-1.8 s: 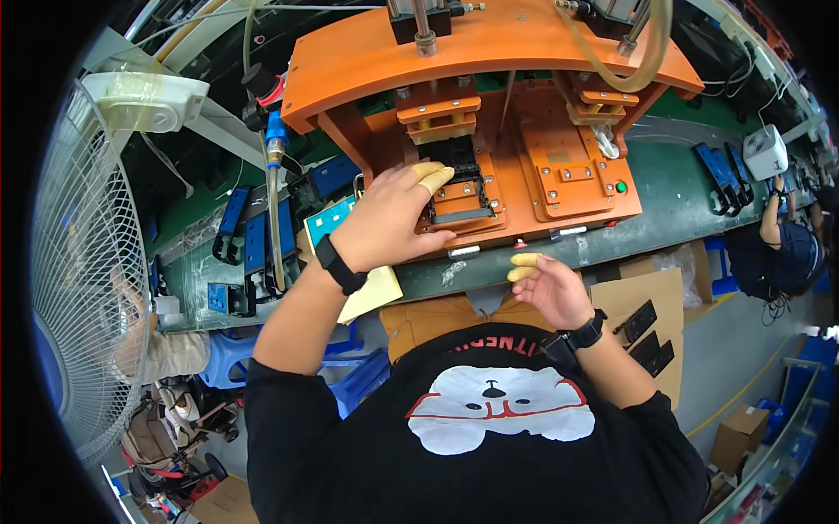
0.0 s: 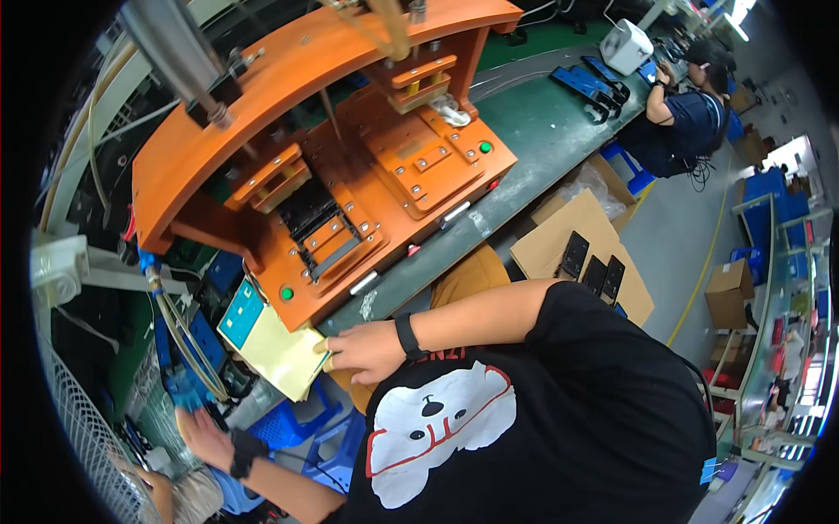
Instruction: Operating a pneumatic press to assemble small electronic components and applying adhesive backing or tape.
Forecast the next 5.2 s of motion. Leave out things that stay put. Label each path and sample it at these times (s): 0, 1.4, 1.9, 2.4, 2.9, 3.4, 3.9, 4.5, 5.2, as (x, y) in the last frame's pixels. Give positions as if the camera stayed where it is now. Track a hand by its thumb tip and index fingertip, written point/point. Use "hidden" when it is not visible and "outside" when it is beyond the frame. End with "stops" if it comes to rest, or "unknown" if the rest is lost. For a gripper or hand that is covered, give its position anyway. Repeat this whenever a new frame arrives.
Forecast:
black plastic frame: (319, 225) (496, 83) hidden hidden hidden hidden hidden (516, 93) (348, 236)
blue adhesive film: (190, 389) (297, 171) (306, 201) (309, 206) (309, 206) (309, 206) (309, 206) (309, 206) hidden
left hand: (191, 412)/(185, 402) (256, 191)/(247, 169) (293, 209)/(285, 201) (381, 437)/(376, 440) (391, 434)/(387, 435) (377, 448)/(371, 447) (353, 408)/(346, 407) (380, 376)/(370, 367) (378, 310)/(347, 251)
right hand: (358, 376)/(332, 365) (502, 74)/(495, 78) (497, 118)/(496, 124) (509, 140)/(506, 143) (527, 148)/(520, 153) (504, 141)/(502, 145) (462, 61)/(483, 48) (542, 100)/(525, 104) (406, 252)/(366, 276)

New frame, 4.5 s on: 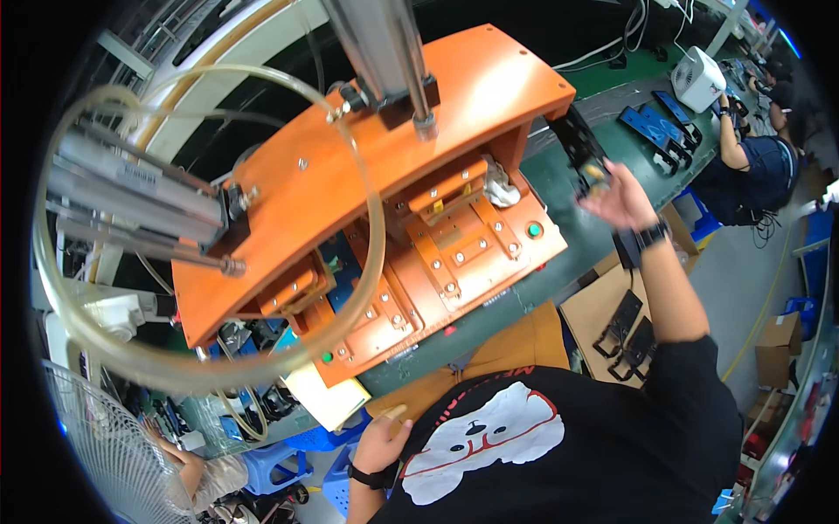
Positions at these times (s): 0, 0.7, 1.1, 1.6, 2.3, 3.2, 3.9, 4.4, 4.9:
black plastic frame: (579, 147) (381, 320) (362, 307) (363, 299) (363, 299) (363, 299) (363, 299) (363, 299) (345, 299)
blue adhesive film: (286, 343) (286, 343) (286, 343) (286, 343) (286, 343) (344, 407) (462, 381) (438, 384) (411, 403)
yellow backing sheet: (321, 390) (321, 390) (321, 390) (321, 390) (319, 379) (364, 429) (608, 396) hidden hidden
left hand: (408, 424)/(401, 411) (406, 387)/(378, 344) (367, 356)/(349, 305) (354, 374)/(323, 344) (360, 404)/(353, 396) (356, 431)/(348, 424) (418, 385)/(419, 376) (410, 390)/(412, 386) (377, 401)/(377, 396)
right hand: (606, 162)/(588, 163) (435, 347)/(398, 356) (442, 379)/(429, 377) (450, 383)/(440, 375) (425, 392)/(415, 385) (377, 434)/(377, 427) (593, 420)/(596, 418) (558, 344)/(563, 322) (397, 342)/(374, 336)

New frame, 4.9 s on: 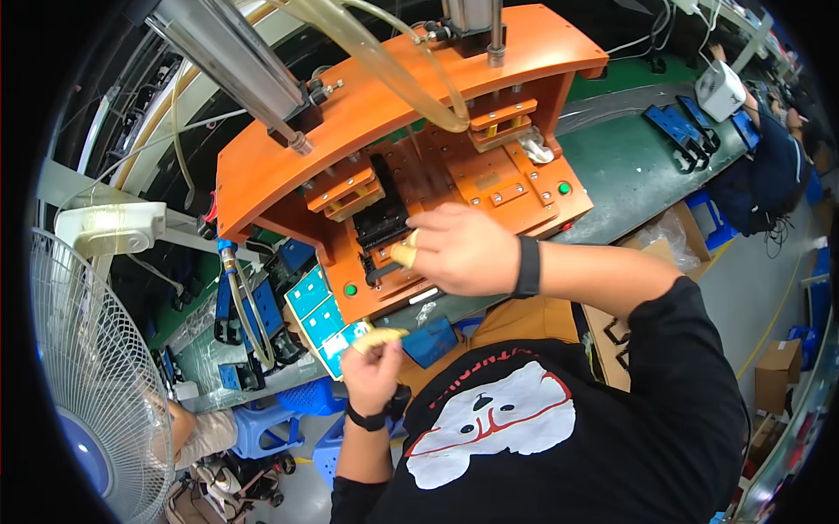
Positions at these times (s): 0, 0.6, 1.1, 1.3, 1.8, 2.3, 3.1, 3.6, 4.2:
black plastic frame: (381, 223) (630, 152) hidden hidden hidden hidden hidden hidden hidden
black plastic frame: hidden hidden hidden hidden (564, 76) (589, 89) (422, 257) (392, 239) (396, 244)
blue adhesive film: (430, 341) (373, 231) (370, 229) (376, 216) (375, 218) (375, 218) (375, 218) hidden hidden
left hand: (394, 339)/(395, 333) (336, 214)/(330, 199) (307, 210)/(306, 195) (309, 209)/(313, 192) (329, 241)/(328, 228) (334, 304)/(329, 282) (439, 336)/(415, 283) (392, 287)/(387, 230) (370, 333)/(325, 302)
right hand: (429, 266)/(409, 253) (679, 203)/(669, 194) (563, 112)/(562, 120) (571, 114)/(569, 121) (557, 84)/(576, 76) (596, 92)/(596, 97) (479, 304)/(431, 292) (506, 302)/(483, 291) (469, 338)/(449, 318)

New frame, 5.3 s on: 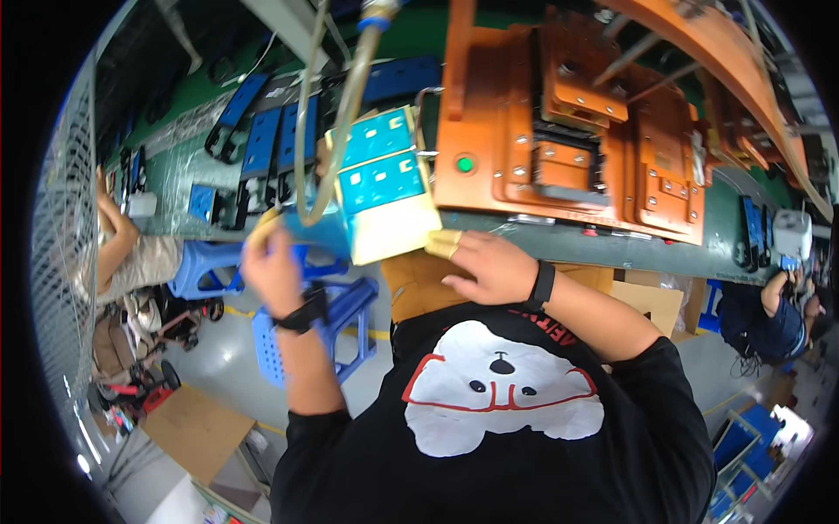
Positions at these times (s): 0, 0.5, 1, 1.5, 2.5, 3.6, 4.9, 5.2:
black plastic frame: (569, 157) (573, 137) (738, 232) hidden hidden hidden hidden hidden
black plastic frame: hidden hidden hidden hidden hidden (591, 174) (565, 140) (565, 140)
blue adhesive film: (317, 231) (480, 288) (543, 136) (500, 98) (543, 118) (543, 118) hidden hidden
left hand: (283, 228)/(280, 220) (428, 273)/(431, 265) (511, 78)/(517, 57) (437, 35)/(445, 12) (475, 105)/(460, 78) (549, 260)/(583, 191) (420, 196)/(399, 161) (431, 193)/(406, 163)
right hand: (455, 278)/(441, 249) (603, 202)/(611, 185) (744, 296)/(742, 283) (696, 128)/(685, 130) (708, 109)/(726, 115) (629, 247)/(565, 214) (495, 283)/(478, 263) (460, 268)/(450, 249)

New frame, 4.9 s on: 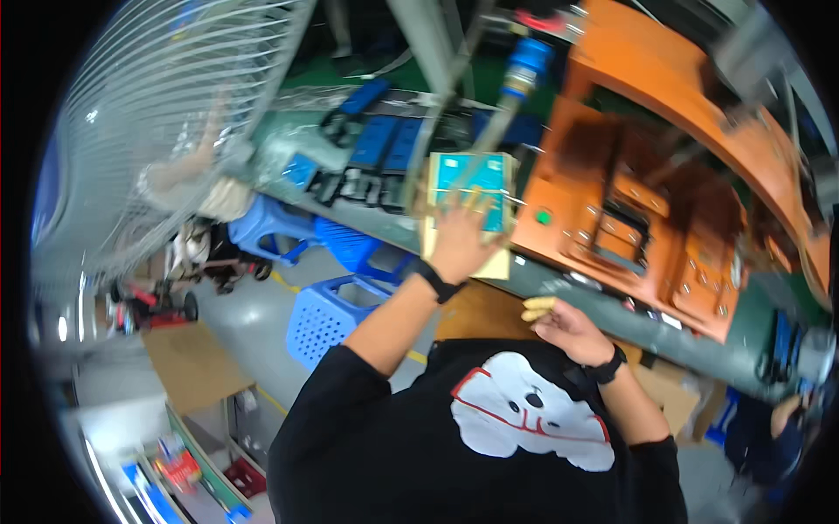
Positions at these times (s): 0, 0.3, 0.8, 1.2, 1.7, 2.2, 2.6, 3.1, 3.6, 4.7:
black plastic frame: (624, 233) (624, 233) (624, 233) (624, 233) (624, 233) (624, 233) (624, 233) (624, 233) (762, 320) hidden
blue adhesive film: (482, 210) (482, 210) (482, 210) (482, 210) (482, 210) (482, 210) (386, 195) (579, 319) (611, 208) (636, 201)
yellow backing sheet: (469, 216) (469, 216) (469, 216) (469, 216) (469, 216) (469, 216) (474, 231) (497, 250) stops
left hand: (497, 236)/(488, 200) (506, 237)/(493, 204) (497, 235)/(485, 197) (499, 233)/(490, 209) (500, 242)/(491, 211) (501, 242)/(495, 229) (347, 182)/(351, 185) (502, 281)/(503, 277) (582, 148)/(590, 123) (558, 164)/(559, 145)
right hand: (537, 329)/(528, 308) (511, 307)/(508, 289) (498, 298)/(496, 273) (497, 310)/(499, 286) (498, 316)/(494, 290) (499, 316)/(500, 295) (496, 335)/(486, 302) (668, 287)/(680, 274) (753, 378)/(754, 368) (758, 204)/(777, 215)

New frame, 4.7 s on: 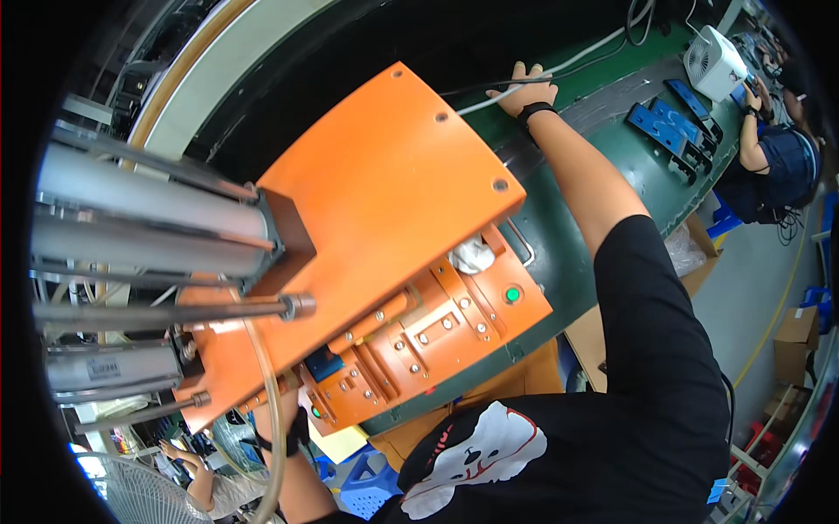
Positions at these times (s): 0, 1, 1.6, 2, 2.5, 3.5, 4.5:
black plastic frame: hidden (398, 408) (332, 379) (323, 383) stops
blue adhesive film: (294, 392) (294, 392) (294, 392) (294, 392) (294, 392) (332, 455) (438, 451)
yellow backing sheet: (340, 441) (340, 441) (340, 441) (340, 441) (323, 415) (354, 482) (608, 417)
left hand: (293, 366)/(282, 354) (447, 469)/(414, 443) (360, 417)/(327, 367) (343, 419)/(310, 399) (371, 438)/(353, 424) (345, 479)/(328, 471) (414, 472)/(422, 452)
right hand: (495, 90)/(524, 66) (466, 443)/(424, 419) (444, 420)/(431, 416) (445, 420)/(435, 413) (424, 426)/(415, 418) (351, 478)/(344, 473) (608, 432)/(604, 436)

